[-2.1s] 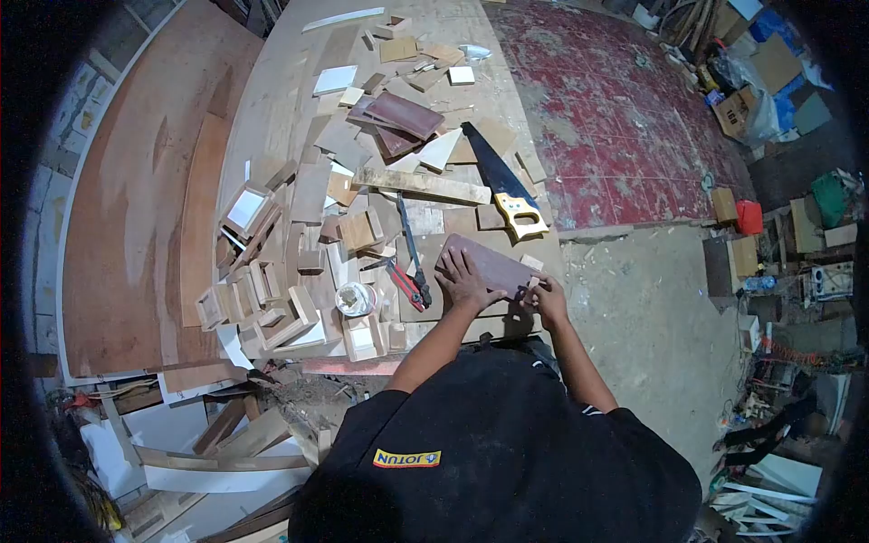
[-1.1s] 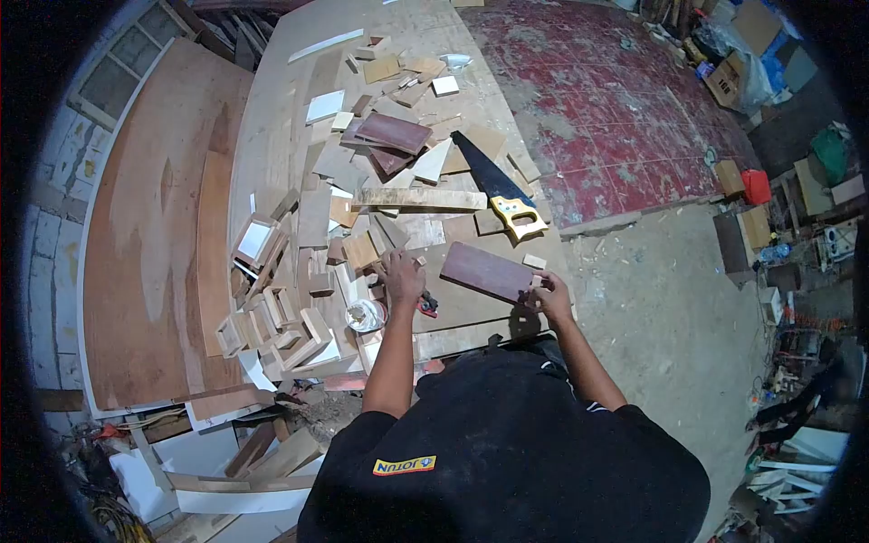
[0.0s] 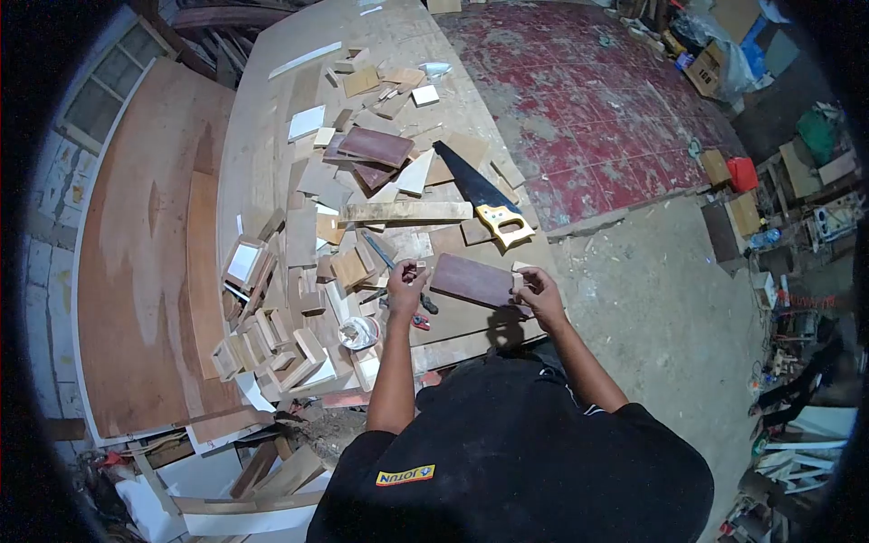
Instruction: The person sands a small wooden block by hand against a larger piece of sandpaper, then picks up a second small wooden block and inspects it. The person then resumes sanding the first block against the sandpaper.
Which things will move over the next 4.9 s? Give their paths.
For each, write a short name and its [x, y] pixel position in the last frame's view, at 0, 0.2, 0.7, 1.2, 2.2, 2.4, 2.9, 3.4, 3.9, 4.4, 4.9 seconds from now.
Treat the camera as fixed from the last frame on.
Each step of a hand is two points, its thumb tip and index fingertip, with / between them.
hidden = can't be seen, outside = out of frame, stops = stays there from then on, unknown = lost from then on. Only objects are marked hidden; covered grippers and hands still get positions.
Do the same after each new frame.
small oblong wooden block: [517, 282] [520, 282] [517, 284] [513, 282] [493, 283] [510, 293] hidden hidden hidden hidden [539, 294]
left hand: [427, 272]/[417, 263] [428, 271]/[415, 265] [421, 270]/[409, 265] [451, 274]/[427, 254] [486, 299]/[456, 258] stops
right hand: [514, 291]/[517, 273] [517, 289]/[521, 273] [523, 281]/[518, 269] [518, 284]/[516, 271] [490, 291]/[492, 284] [510, 305]/[508, 294] [487, 291]/[481, 279] [492, 295]/[485, 282] [488, 288]/[480, 275] [507, 299]/[504, 289] [535, 310]/[532, 300]

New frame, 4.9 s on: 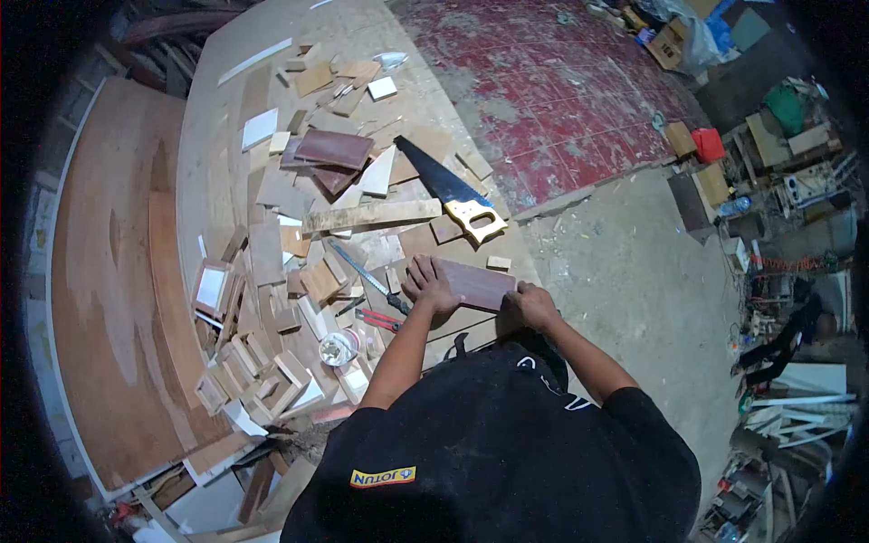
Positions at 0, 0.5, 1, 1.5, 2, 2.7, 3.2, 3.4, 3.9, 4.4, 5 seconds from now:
maroon sandpaper sheet: [467, 284] [470, 285] [475, 287] [484, 276] [489, 283] [497, 276] stops
small oblong wooden block: [517, 288] [530, 299] [535, 298] [538, 294] [518, 280] hidden hidden hidden hidden hidden hidden
small pale wooden block: [498, 262] [498, 262] [498, 262] [479, 249] [467, 246] stops
left hand: [462, 298]/[430, 257] [464, 300]/[432, 256] [458, 309]/[452, 265] [481, 308]/[452, 275] [487, 312]/[468, 275] [497, 280]/[489, 249] stops
right hand: [515, 304]/[511, 294] [530, 301]/[534, 288] [531, 299]/[536, 287] [529, 298]/[540, 284] [516, 283]/[520, 274] [505, 282]/[510, 271] [504, 261]/[510, 250] [505, 261]/[509, 254] [506, 255]/[511, 249] [503, 265]/[507, 253] [503, 267]/[506, 254]

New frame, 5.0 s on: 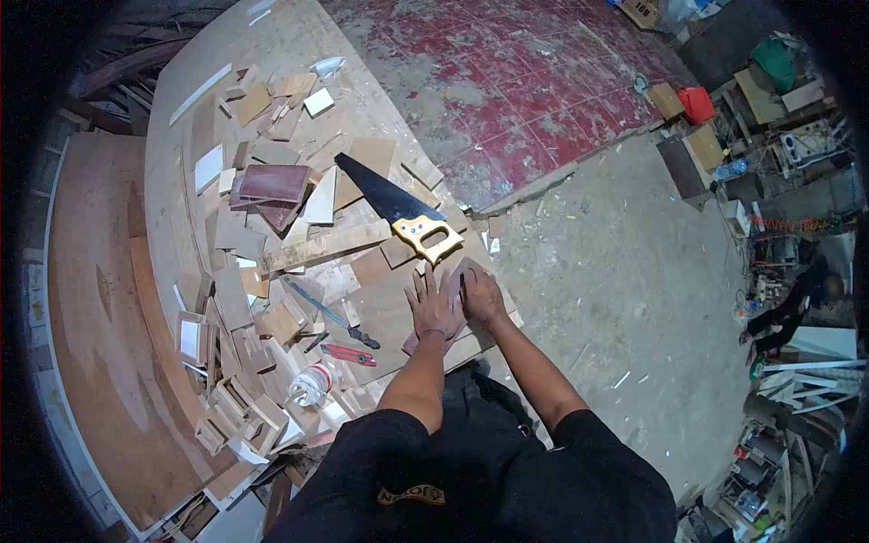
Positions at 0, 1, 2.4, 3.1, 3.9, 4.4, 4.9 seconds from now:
right hand: [464, 285]/[466, 270] [462, 278]/[464, 269] [470, 304]/[474, 295] [463, 280]/[465, 263] [460, 278]/[465, 266] [466, 295]/[473, 289] [469, 302]/[474, 297]

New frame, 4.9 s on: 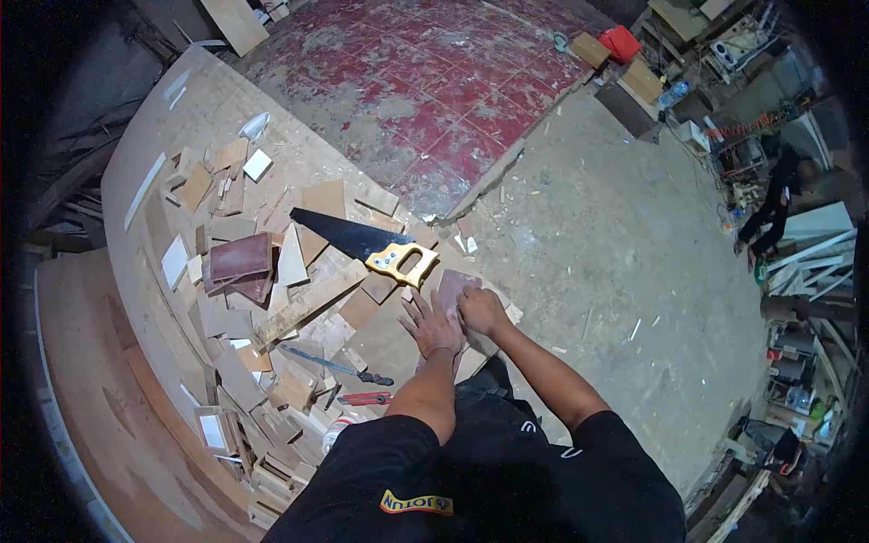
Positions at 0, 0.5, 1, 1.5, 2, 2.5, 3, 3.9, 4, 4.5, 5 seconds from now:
right hand: [463, 311]/[466, 305] [454, 301]/[455, 291] [454, 305]/[458, 298] [450, 297]/[452, 293] [443, 291]/[447, 289] [446, 290]/[449, 283] [444, 286]/[447, 281] [458, 311]/[462, 305] [452, 302]/[456, 294] [455, 304]/[457, 295] [458, 307]/[460, 302]

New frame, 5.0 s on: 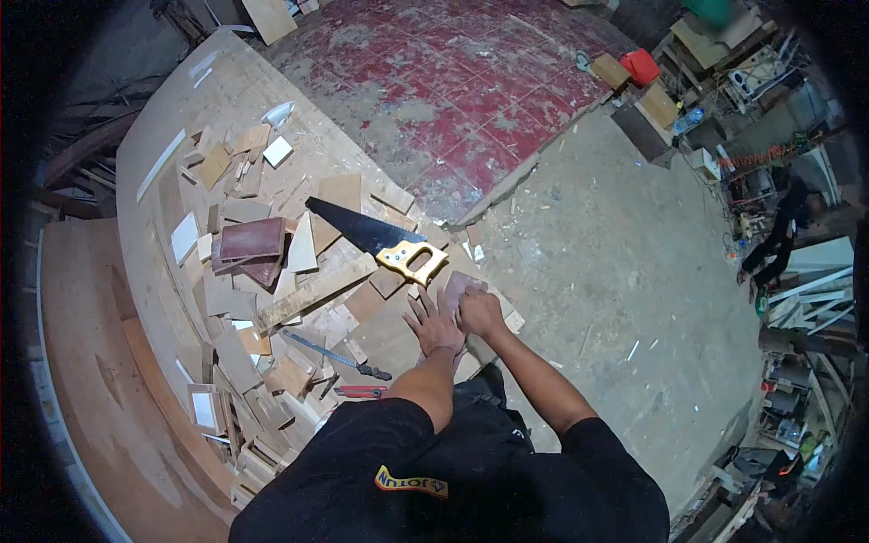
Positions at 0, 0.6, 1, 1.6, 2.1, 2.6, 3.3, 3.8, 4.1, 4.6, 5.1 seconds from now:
small oblong wooden block: hidden hidden hidden [486, 284] [491, 286] [492, 296] [488, 304] [466, 289] [457, 289] [454, 283] [454, 281]
right hand: [462, 309]/[465, 304] [461, 299]/[465, 293] [460, 310]/[465, 307] [486, 292]/[488, 276] [488, 296]/[499, 276] [495, 293]/[494, 275] [497, 289]/[480, 286] [463, 292]/[467, 280] [455, 294]/[461, 288] [454, 287]/[460, 281] [452, 283]/[457, 276]

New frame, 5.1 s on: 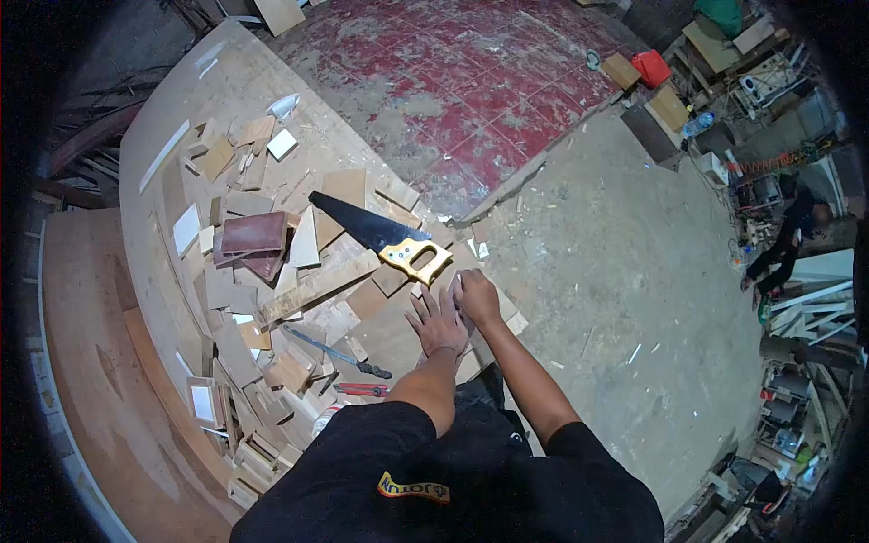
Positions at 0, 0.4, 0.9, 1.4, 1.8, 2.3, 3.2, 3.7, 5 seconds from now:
small oblong wooden block: [458, 281] hidden hidden hidden hidden hidden [484, 289] [494, 295] [498, 307]
right hand: [456, 283]/[461, 276] [467, 298]/[473, 295] [466, 301]/[471, 294] [470, 304]/[477, 302] [475, 306]/[479, 304] [473, 308]/[477, 308] [483, 296]/[481, 283] [491, 301]/[494, 282] [503, 299]/[498, 284]

